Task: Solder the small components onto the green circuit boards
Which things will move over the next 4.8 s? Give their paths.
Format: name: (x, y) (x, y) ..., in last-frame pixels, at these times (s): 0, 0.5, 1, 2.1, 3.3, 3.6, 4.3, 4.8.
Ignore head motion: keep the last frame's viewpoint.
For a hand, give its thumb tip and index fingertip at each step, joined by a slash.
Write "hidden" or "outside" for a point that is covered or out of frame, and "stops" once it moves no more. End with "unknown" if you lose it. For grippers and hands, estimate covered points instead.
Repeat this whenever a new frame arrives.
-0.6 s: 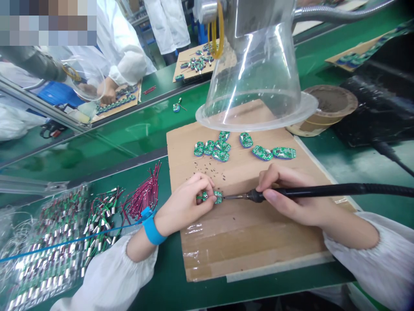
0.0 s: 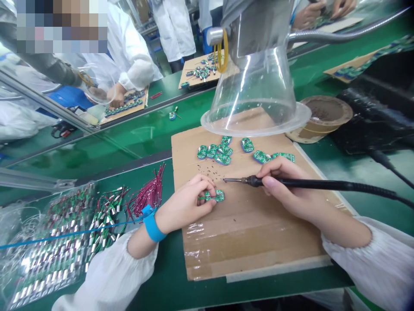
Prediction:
black soldering iron: (285, 182) (284, 176) (280, 181) (238, 201) (270, 186) (279, 176) (272, 188) (271, 188)
small green circuit board: (218, 196) (137, 140) (85, 136) stops
small green circuit board: (202, 152) (202, 152) (204, 159) (217, 191) (217, 187) stops
short red wire: hidden hidden hidden (133, 172) (205, 193) (208, 193) (211, 194) (211, 194)
left hand: (214, 203)/(216, 200) (133, 158)/(128, 140) (215, 169)/(211, 166) (136, 169)/(140, 173) (210, 192)/(210, 197) stops
right hand: (263, 179)/(263, 180) (264, 170)/(261, 165) (257, 174)/(249, 170) (228, 197)/(213, 194) (249, 181)/(244, 165) (262, 174)/(261, 173) (254, 188)/(251, 187) (251, 190)/(250, 188)

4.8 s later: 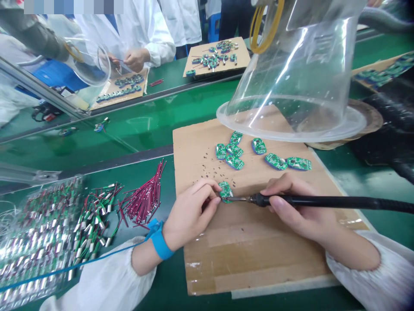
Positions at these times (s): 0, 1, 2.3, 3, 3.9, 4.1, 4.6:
right hand: (267, 200)/(266, 197) (266, 206)/(266, 203) (270, 201)/(267, 199) (273, 191)/(272, 193) (267, 200)/(265, 199) stops

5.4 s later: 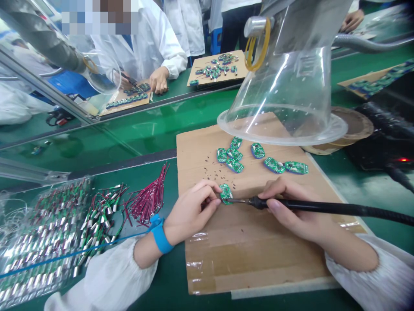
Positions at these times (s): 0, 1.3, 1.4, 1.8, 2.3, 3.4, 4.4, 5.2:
black soldering iron: (291, 205) (298, 199) (299, 199) (304, 197) (297, 201) (290, 207) stops
right hand: (265, 202)/(264, 201) (275, 192)/(275, 193) (277, 192)/(276, 193) (281, 188)/(279, 190) (273, 197)/(272, 196) (265, 204)/(262, 202) stops

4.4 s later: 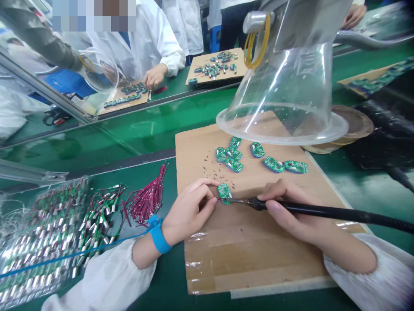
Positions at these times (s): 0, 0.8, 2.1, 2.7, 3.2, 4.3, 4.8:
black soldering iron: (290, 207) (290, 207) (292, 205) (291, 205) (295, 202) (293, 202) (311, 187)
right hand: (263, 203)/(262, 202) (265, 203)/(264, 203) (266, 201)/(265, 203) (265, 203)/(265, 204) (271, 197)/(267, 199) (270, 197)/(268, 199) (292, 176)/(283, 174)

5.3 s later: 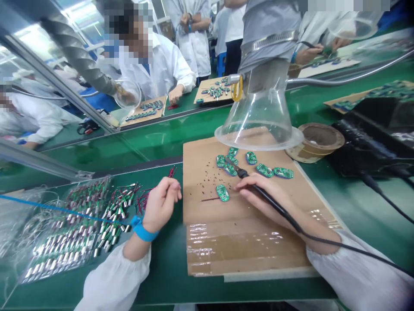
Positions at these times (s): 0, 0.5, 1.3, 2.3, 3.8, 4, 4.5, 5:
black soldering iron: (265, 195) (241, 210) (239, 209) (260, 197) (261, 210) (261, 212) (284, 191) (282, 192)
small green circuit board: (223, 193) (222, 205) (220, 206) (219, 202) (226, 200) stops
short red wire: (210, 200) (214, 198) (214, 194) hidden (214, 185) stops
small silver and green component: hidden hidden (132, 187) (208, 188) (216, 205) (215, 209) (208, 204) (213, 204)
left hand: (178, 183)/(181, 189) (143, 186)/(142, 180) (131, 183)/(128, 180) (215, 188)/(216, 188) (225, 206)/(226, 208) (227, 208)/(228, 209) (218, 200)/(217, 203) (221, 202)/(221, 206)
right hand: (243, 191)/(239, 188) (234, 207)/(219, 203) (231, 209)/(220, 202) (240, 193)/(236, 188) (236, 204)/(235, 207) (235, 205)/(234, 206) (263, 189)/(262, 183) (266, 187)/(270, 197)

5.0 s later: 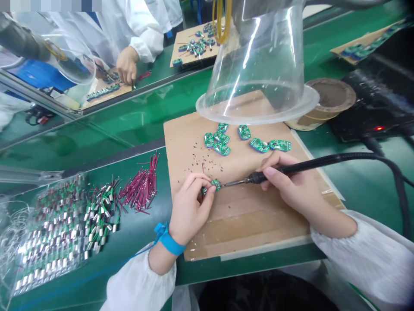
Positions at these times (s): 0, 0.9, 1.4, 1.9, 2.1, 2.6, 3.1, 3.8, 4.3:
right hand: (263, 167)/(267, 177) (258, 171)/(260, 178) (256, 173)/(258, 178) (263, 166)/(265, 175) (260, 168)/(261, 176) (255, 172)/(256, 177) (263, 165)/(264, 173) (261, 167)/(262, 175) (260, 172)/(259, 179)

